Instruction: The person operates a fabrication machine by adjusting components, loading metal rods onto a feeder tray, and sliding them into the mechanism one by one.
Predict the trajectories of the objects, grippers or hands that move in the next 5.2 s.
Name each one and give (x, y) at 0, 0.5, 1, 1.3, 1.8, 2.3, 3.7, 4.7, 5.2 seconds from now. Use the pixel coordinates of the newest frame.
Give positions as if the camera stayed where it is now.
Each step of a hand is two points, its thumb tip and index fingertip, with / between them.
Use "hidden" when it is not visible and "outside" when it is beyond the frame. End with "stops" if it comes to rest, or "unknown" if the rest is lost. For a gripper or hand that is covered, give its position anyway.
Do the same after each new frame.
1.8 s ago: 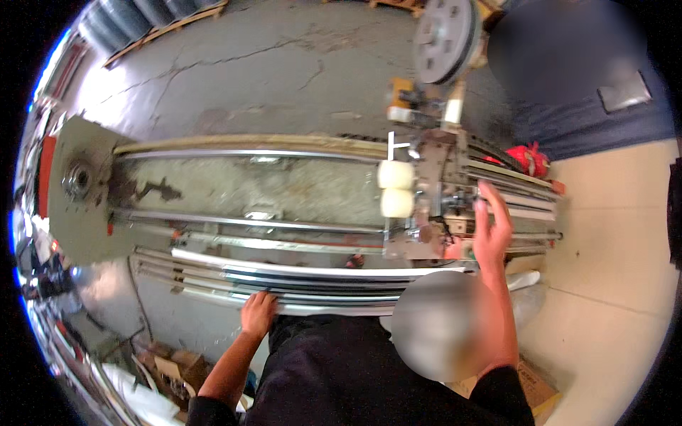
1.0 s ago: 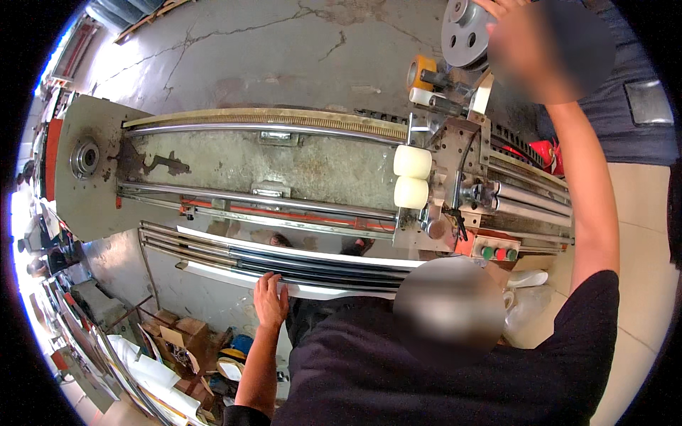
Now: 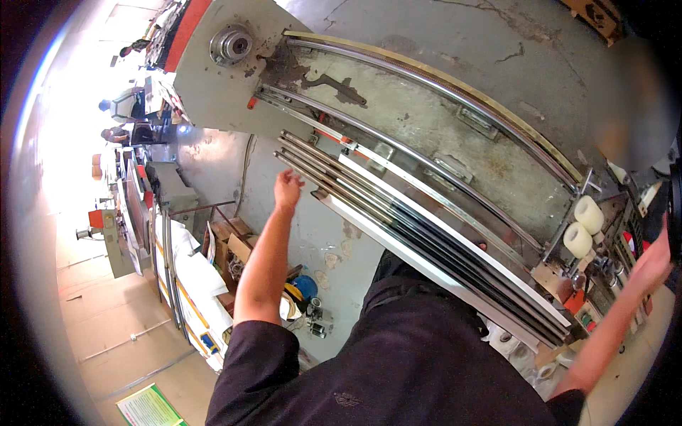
long metal rod with black wrapped section: (410, 245) (402, 245) (406, 247) (411, 244) (459, 275) (623, 316) (585, 254) stops
left hand: (295, 177)/(292, 171) (291, 151)/(291, 150) (287, 148)/(284, 145) (274, 144)/(275, 142) (288, 142)/(297, 137) (356, 133)/(363, 119) (594, 193)/(599, 178) (595, 255)/(593, 256) (590, 154)/(592, 151)
right hand: (657, 254)/(660, 219) (403, 249)/(407, 241) (397, 239)/(405, 224) (399, 243)/(406, 232) (453, 274)/(462, 260) (580, 277)/(582, 271) (617, 196)/(613, 195) (630, 200)/(622, 202) (624, 208)/(621, 209)

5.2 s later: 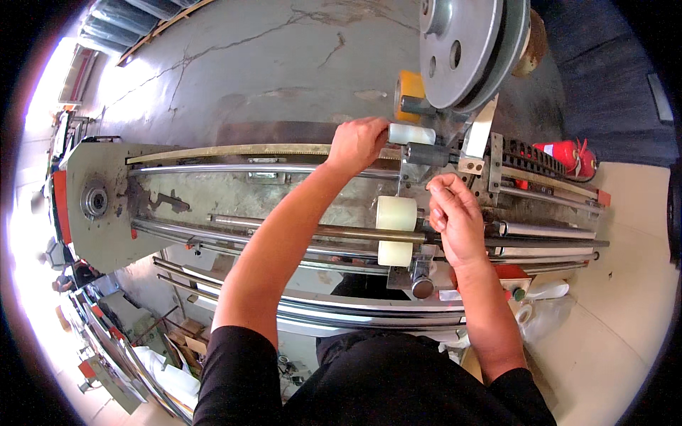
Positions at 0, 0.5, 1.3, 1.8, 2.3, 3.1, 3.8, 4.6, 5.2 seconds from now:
long metal rod with black wrapped section: (432, 239) (432, 239) (433, 241) (432, 259) (430, 257) (433, 250) (431, 252) (431, 240) (431, 235)
left hand: (382, 135)/(386, 128) (397, 158)/(402, 156) (354, 224)/(352, 222) (369, 241)/(364, 243) (379, 252)/(376, 258) (384, 257)/(388, 231) (377, 263)/(387, 217) (354, 246)/(340, 237) (383, 259)/(397, 211)
right hand: (434, 185)/(430, 189) (407, 188)/(408, 173) (432, 249)/(434, 232) (435, 267)/(437, 250) (432, 266)/(433, 251) (437, 261)/(440, 245) (439, 258)/(442, 246) (436, 249)/(445, 232) (460, 241)/(464, 237)

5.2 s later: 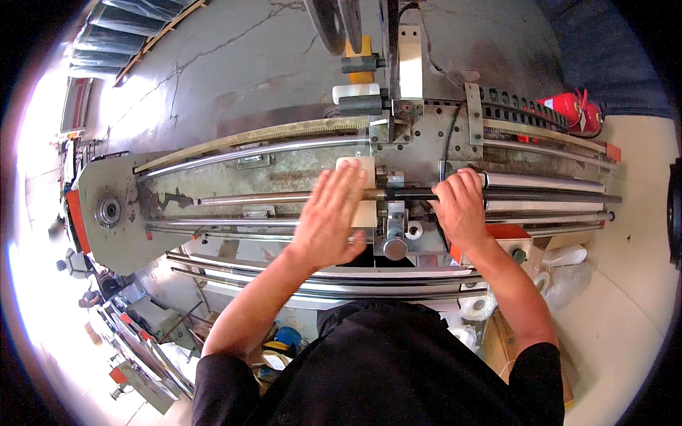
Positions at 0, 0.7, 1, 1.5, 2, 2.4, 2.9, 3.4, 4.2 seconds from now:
long metal rod with black wrapped section: (407, 194) (411, 182) (422, 181) (415, 182) (406, 186) (359, 198) (242, 196) (224, 203) (233, 200)
left hand: (353, 221)/(356, 170) (364, 214)/(364, 173) (374, 213)/(373, 172) (369, 218)/(366, 174) (358, 219)/(361, 177) (308, 222)/(310, 187) (193, 231)/(182, 197) (185, 225)/(169, 201) (162, 214)/(157, 204)
right hand: (435, 197)/(438, 191) (507, 271)/(527, 248) (446, 295)/(465, 276) (374, 318)/(378, 295) (409, 311)/(407, 288) (338, 325)/(332, 305) (280, 357)/(271, 344) (556, 185)/(565, 171) (560, 187)/(562, 171)

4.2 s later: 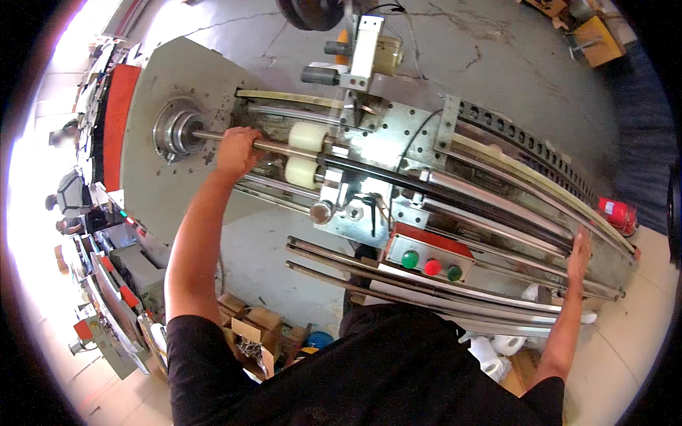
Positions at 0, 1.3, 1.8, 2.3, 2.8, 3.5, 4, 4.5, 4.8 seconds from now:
long metal rod with black wrapped section: (362, 168) (363, 164) (351, 164) (351, 161) (347, 161) (355, 160) (353, 160) (321, 154) (312, 152)
left hand: (261, 154)/(259, 142) (296, 157)/(290, 145) (241, 146)/(235, 138) (245, 147)/(241, 136) (281, 156)/(276, 144) (280, 152)/(273, 143) (285, 160)/(278, 143) (228, 146)/(222, 137) (299, 161)/(291, 147)
right hand: (579, 235)/(581, 227) (526, 221)/(533, 203) (503, 213)/(509, 196) (482, 206)/(489, 187) (460, 203)/(469, 184) (445, 199)/(456, 180) (448, 198)/(460, 181) (472, 198)/(480, 182) (420, 191)/(430, 169)

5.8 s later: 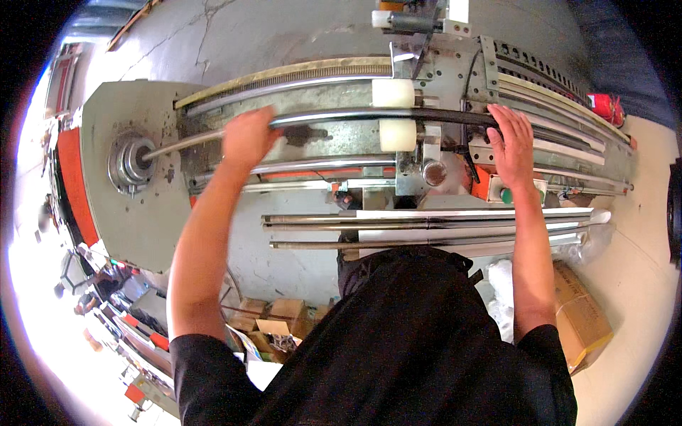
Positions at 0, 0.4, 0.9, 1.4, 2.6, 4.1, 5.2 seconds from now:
long metal rod with black wrapped section: (357, 113) (375, 112) (363, 115) (380, 111) (372, 111) (354, 108) (432, 116)
left hand: (280, 131)/(269, 122) (267, 138)/(254, 126) (278, 134)/(267, 128) (372, 132)/(361, 111) (362, 121)/(357, 117) (303, 127)/(297, 120) (317, 140)/(306, 119)
right hand: (490, 127)/(492, 105) (511, 126)/(515, 106) (503, 127)/(506, 107) (495, 133)/(501, 111) (487, 135)/(499, 108) (519, 128)/(529, 111) (517, 138)/(531, 120)

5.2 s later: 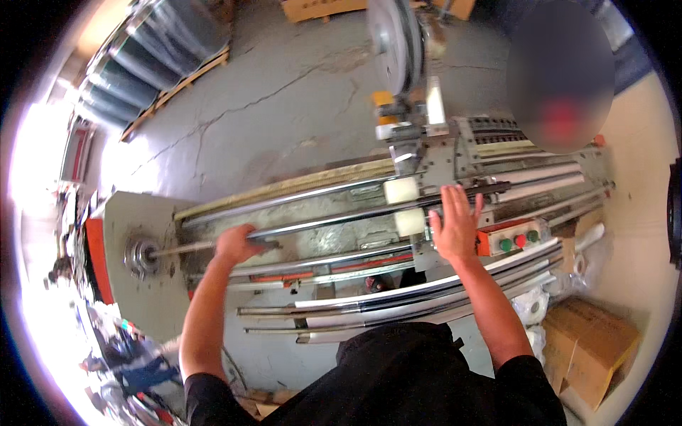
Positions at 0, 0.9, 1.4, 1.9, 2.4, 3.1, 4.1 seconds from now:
long metal rod with black wrapped section: (341, 218) (337, 219) (335, 220) (332, 220) (370, 212) (347, 217) (352, 218)
left hand: (260, 251)/(252, 234) (228, 248)/(217, 243) (387, 228)/(380, 208) (277, 239)/(267, 235) (307, 245)/(304, 222) (302, 234)/(295, 226) (343, 231)/(334, 214)
right hand: (432, 212)/(444, 188) (439, 212)/(449, 189) (446, 210)/(455, 189) (457, 208)/(464, 188) (455, 209)/(464, 188) (457, 209)/(464, 189) (445, 170)/(447, 165)

